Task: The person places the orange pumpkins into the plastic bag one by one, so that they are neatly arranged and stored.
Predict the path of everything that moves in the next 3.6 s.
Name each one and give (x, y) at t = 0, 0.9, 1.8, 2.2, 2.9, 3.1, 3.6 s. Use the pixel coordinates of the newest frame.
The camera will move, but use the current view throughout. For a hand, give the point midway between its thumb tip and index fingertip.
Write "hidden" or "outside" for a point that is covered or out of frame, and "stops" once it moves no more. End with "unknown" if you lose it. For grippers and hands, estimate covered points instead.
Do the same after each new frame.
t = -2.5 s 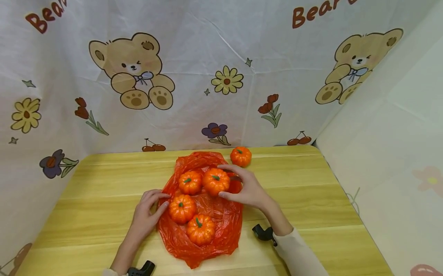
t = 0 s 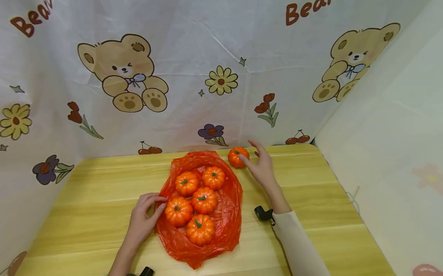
small orange pumpkin: (238, 158) (239, 159) (249, 180) (256, 196) (251, 196) (240, 203) (224, 211)
right hand: (247, 148) (240, 158) (251, 180) (258, 194) (253, 196) (244, 203) (229, 212)

